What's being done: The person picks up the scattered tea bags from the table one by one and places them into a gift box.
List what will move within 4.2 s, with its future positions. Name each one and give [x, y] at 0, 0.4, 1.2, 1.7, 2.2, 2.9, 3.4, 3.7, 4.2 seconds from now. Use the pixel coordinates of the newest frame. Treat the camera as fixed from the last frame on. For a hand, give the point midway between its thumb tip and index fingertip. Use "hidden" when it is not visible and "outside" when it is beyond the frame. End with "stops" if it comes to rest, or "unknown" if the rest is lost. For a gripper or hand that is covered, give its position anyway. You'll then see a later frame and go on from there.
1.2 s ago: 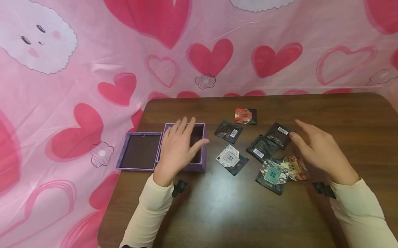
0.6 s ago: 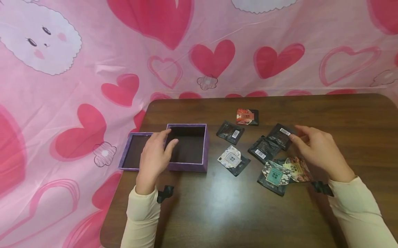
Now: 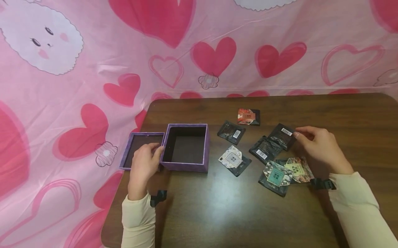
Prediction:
black tea bag: [282, 136] [282, 136] [283, 136] [286, 136] [291, 125] [268, 120] [245, 120] [225, 123] [199, 130]
right hand: [298, 132] [300, 131] [301, 134] [304, 133] [310, 121] [286, 114] [260, 112] [240, 114] [212, 120]

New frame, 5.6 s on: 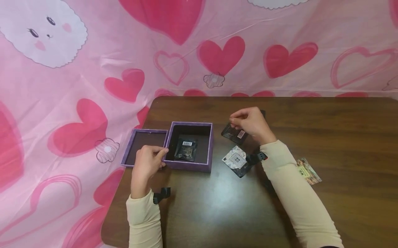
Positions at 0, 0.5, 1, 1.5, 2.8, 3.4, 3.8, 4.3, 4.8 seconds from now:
black tea bag: [234, 134] [234, 134] [234, 134] [234, 134] [234, 132] [237, 132] [239, 127] [240, 117] [234, 110]
right hand: [231, 119] [242, 122] [247, 126] [249, 128] [245, 133] [251, 131] [254, 123] [256, 113] [249, 107]

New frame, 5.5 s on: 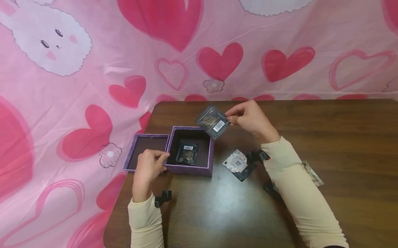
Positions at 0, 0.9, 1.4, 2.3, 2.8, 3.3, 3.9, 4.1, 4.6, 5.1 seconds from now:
black tea bag: [213, 123] [191, 133] [194, 153] stops
red and black tea bag: [250, 120] [250, 120] [250, 120] [250, 120] [250, 120] [250, 120] [250, 120] [251, 117] [249, 115] [254, 113]
right hand: [228, 116] [205, 125] [209, 125] [237, 114] [251, 112] [261, 109] [264, 113] [264, 114] [265, 115] [270, 110]

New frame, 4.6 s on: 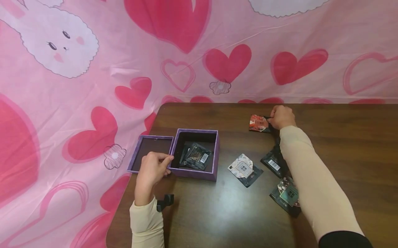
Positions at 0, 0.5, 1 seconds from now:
red and black tea bag: [260, 123] [264, 121] [271, 113]
right hand: [272, 119] [279, 114] [287, 106]

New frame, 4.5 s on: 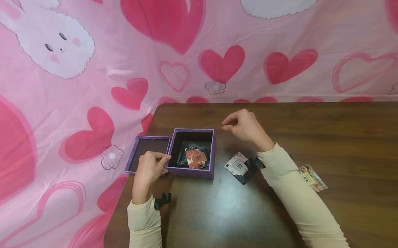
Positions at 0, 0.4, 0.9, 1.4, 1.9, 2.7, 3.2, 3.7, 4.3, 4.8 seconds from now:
white and black tea bag: [240, 167] [240, 167] [240, 167] [240, 167] [240, 167] [242, 164] [242, 153] [239, 146] [231, 141] [217, 140]
right hand: [223, 127] [227, 133] [232, 142] [236, 152] [238, 153] [242, 151] [245, 138] [244, 130] [236, 124] [221, 122]

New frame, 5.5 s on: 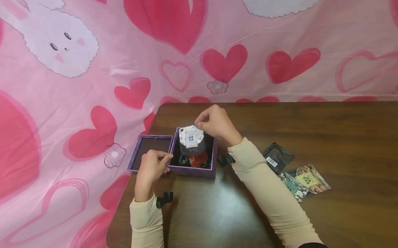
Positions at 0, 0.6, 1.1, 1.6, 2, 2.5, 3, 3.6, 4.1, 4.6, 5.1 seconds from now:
white and black tea bag: [192, 141] [197, 157] stops
right hand: [196, 125] [210, 122] [231, 124] [253, 126] [267, 129] [274, 133] [279, 141] [280, 146] [282, 142] [275, 145] [279, 141]

